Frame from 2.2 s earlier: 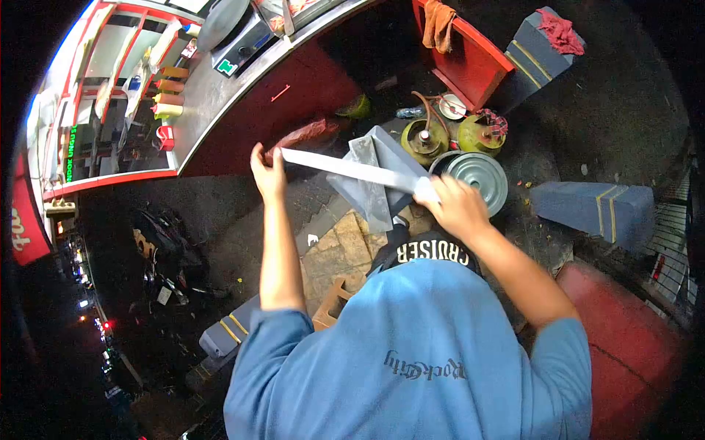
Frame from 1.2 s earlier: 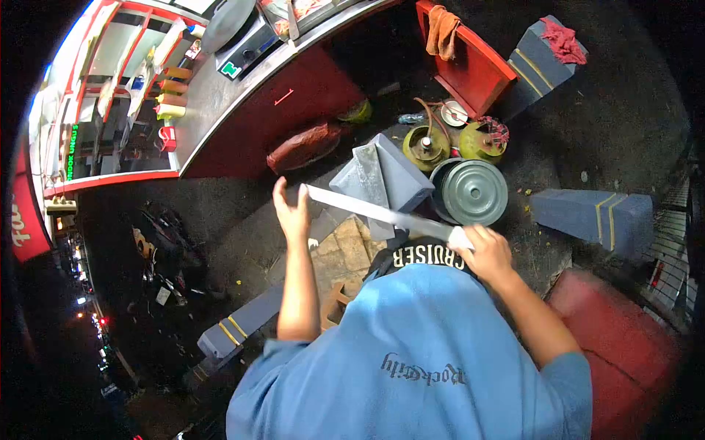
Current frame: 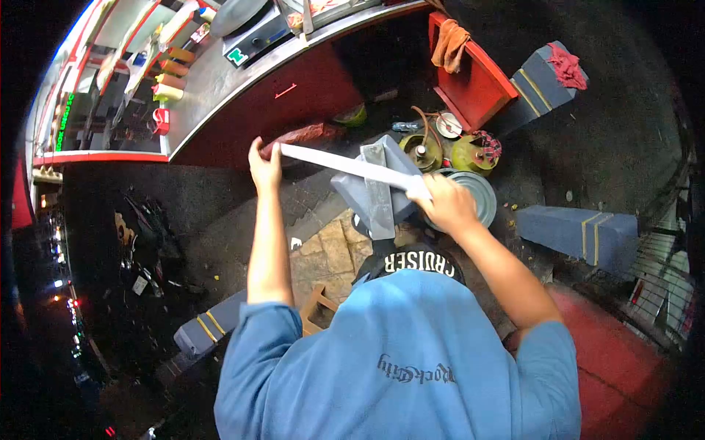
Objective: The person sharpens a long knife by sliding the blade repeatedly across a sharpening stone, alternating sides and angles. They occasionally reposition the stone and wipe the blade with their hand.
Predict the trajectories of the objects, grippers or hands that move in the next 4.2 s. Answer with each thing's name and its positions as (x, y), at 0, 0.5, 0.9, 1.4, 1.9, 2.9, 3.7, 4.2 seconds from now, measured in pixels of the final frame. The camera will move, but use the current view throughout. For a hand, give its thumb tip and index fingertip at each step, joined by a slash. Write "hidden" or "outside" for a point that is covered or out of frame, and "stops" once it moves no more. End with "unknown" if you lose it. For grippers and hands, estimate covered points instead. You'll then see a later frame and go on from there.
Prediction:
long knife with white handle: (355, 167) (364, 182) (389, 227) (386, 220) (377, 200) (359, 159) (395, 228) (398, 227)
left hand: (280, 145)/(260, 138) (290, 153)/(269, 145) (311, 186)/(294, 172) (310, 180)/(291, 168) (304, 159)/(283, 147) (289, 127)/(267, 120) (322, 182)/(301, 168) (324, 183)/(299, 169)
right hand: (417, 200)/(429, 190) (428, 218)/(440, 205) (455, 259)/(463, 245) (451, 255)/(460, 242) (440, 241)/(451, 231) (418, 205)/(431, 198) (456, 265)/(466, 251) (459, 267)/(468, 253)

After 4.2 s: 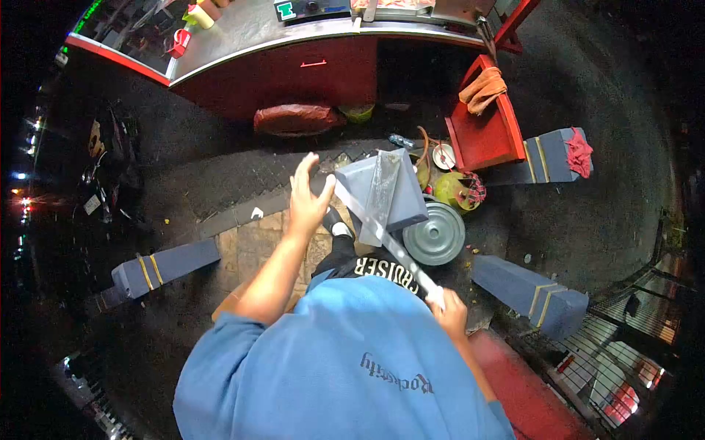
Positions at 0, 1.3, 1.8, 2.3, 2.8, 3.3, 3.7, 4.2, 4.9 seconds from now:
long knife with white handle: (386, 238) (360, 169) (366, 187) (374, 204) (389, 227) (391, 237) (384, 194) (376, 167) (380, 216)
left hand: (331, 170)/(312, 147) (294, 117)/(276, 102) (300, 129)/(284, 112) (318, 140)/(303, 119) (337, 158)/(321, 131) (339, 166)/(324, 141) (325, 124)/(304, 101) (313, 102)/(291, 83) (321, 151)/(304, 128)
right hand: (426, 291)/(438, 281) (406, 225)/(421, 219) (415, 243)/(428, 236) (421, 264)/(433, 253) (425, 281)/(436, 272) (428, 285)/(437, 275) (422, 252)/(433, 246) (418, 229)/(430, 223) (424, 270)/(435, 261)

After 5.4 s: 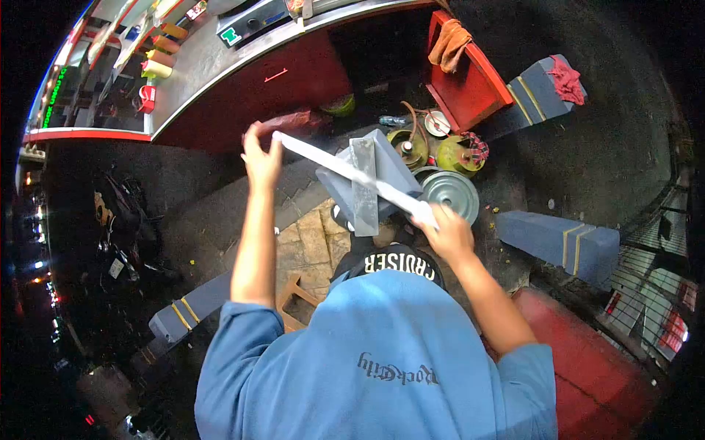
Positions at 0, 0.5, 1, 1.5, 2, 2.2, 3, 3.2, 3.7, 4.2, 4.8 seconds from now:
long knife with white handle: (357, 176) (355, 161) (365, 168) (378, 183) (390, 194) (400, 210) (393, 196) (390, 191) (379, 178) (369, 171) (366, 174)
left hand: (279, 134)/(258, 121) (280, 116)/(255, 103) (297, 120)/(270, 106) (313, 130)/(287, 112) (326, 142)/(301, 121) (337, 155)/(307, 133) (331, 145)/(302, 124) (326, 138)/(297, 119) (316, 126)/(284, 109) (301, 120)/(272, 106) (298, 128)/(272, 112)
right hand: (417, 220)/(429, 208) (416, 212)/(426, 203) (427, 228)/(437, 219) (435, 246)/(447, 238) (447, 258)/(459, 249) (455, 270)/(466, 261) (452, 258)/(464, 252) (448, 255)/(459, 249) (439, 244)/(448, 236) (430, 236)/(441, 226) (425, 232)/(438, 224)

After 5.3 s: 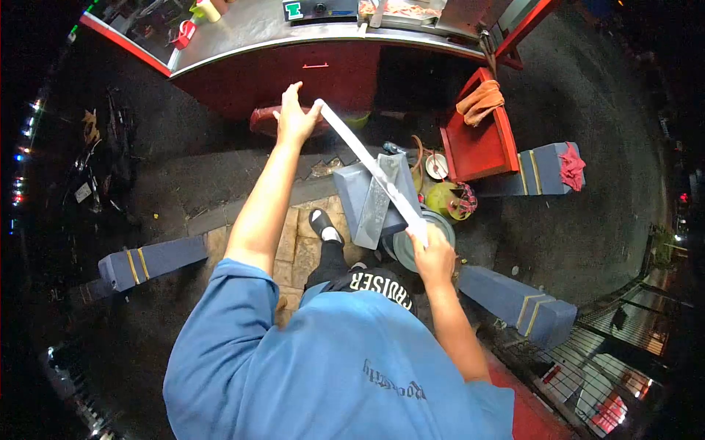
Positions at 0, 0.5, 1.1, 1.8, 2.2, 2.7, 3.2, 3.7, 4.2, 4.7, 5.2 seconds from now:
long knife with white handle: (377, 170) (374, 155) (366, 167) (369, 233) (361, 163) (363, 157) (364, 163) (369, 187) (374, 222) (382, 242) (390, 249)
left hand: (322, 107)/(302, 85) (317, 95)/(297, 77) (308, 102)/(288, 83) (314, 164)/(299, 140) (303, 104)/(285, 86) (306, 96)/(283, 80) (305, 104)/(282, 85) (313, 125)/(294, 104) (321, 155)/(308, 132) (336, 174)/(322, 145) (347, 176)/(335, 146)
right hand: (414, 238)/(424, 236) (412, 218)/(425, 219) (407, 231)/(420, 228) (412, 285)/(424, 275) (403, 224)/(418, 219) (403, 215)/(417, 211) (404, 222)/(419, 219) (410, 251)/(424, 243) (416, 281)/(429, 271) (418, 297)/(430, 287) (421, 303)/(432, 296)

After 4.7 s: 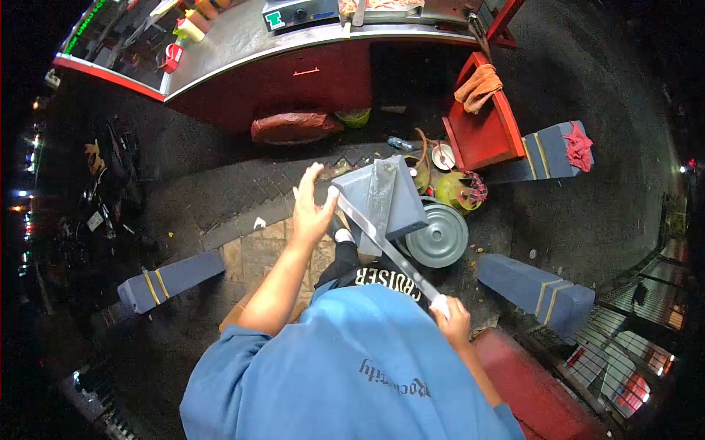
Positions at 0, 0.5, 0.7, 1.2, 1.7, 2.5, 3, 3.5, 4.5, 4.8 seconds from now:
long knife with white handle: (387, 247) (395, 253) (381, 195) (386, 221) (390, 250) (383, 180) (382, 183) (386, 201) (389, 229) (389, 214)
left hand: (333, 185)/(316, 157) (345, 185)/(328, 156) (328, 129)/(308, 108) (332, 155)/(314, 131) (340, 182)/(326, 157) (329, 112)/(307, 90) (327, 119)/(306, 98) (328, 135)/(308, 112) (337, 166)/(320, 138) (334, 144)/(311, 123)
right hand: (429, 297)/(440, 286) (432, 304)/(443, 295) (422, 261)/(434, 255) (426, 285)/(438, 277) (428, 301)/(440, 293) (418, 248)/(430, 245) (422, 252)/(434, 246) (430, 265)/(440, 260) (430, 291)/(442, 283) (425, 277)/(437, 271)

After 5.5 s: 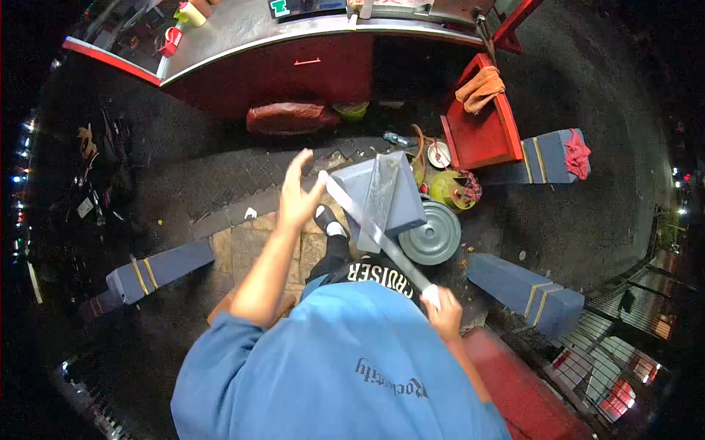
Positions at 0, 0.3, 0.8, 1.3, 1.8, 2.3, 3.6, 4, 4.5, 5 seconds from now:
long knife with white handle: (379, 236) (371, 154) (365, 162) (365, 184) (371, 194) (373, 201) (366, 164) (361, 160) (359, 181) (362, 212)
left hand: (324, 176)/(309, 150) (308, 92)/(285, 76) (300, 103)/(281, 86) (301, 126)/(284, 109) (308, 136)/(293, 116) (310, 142)/(295, 122) (301, 102)/(286, 87) (294, 106)/(280, 90) (291, 123)/(277, 109) (297, 149)/(280, 132)
right hand: (421, 297)/(432, 286) (411, 213)/(424, 213) (409, 223)/(422, 219) (413, 248)/(427, 238) (419, 256)/(432, 247) (422, 261)/(434, 253) (412, 223)/(423, 219) (411, 219)/(424, 215) (410, 237)/(423, 227) (412, 264)/(427, 252)

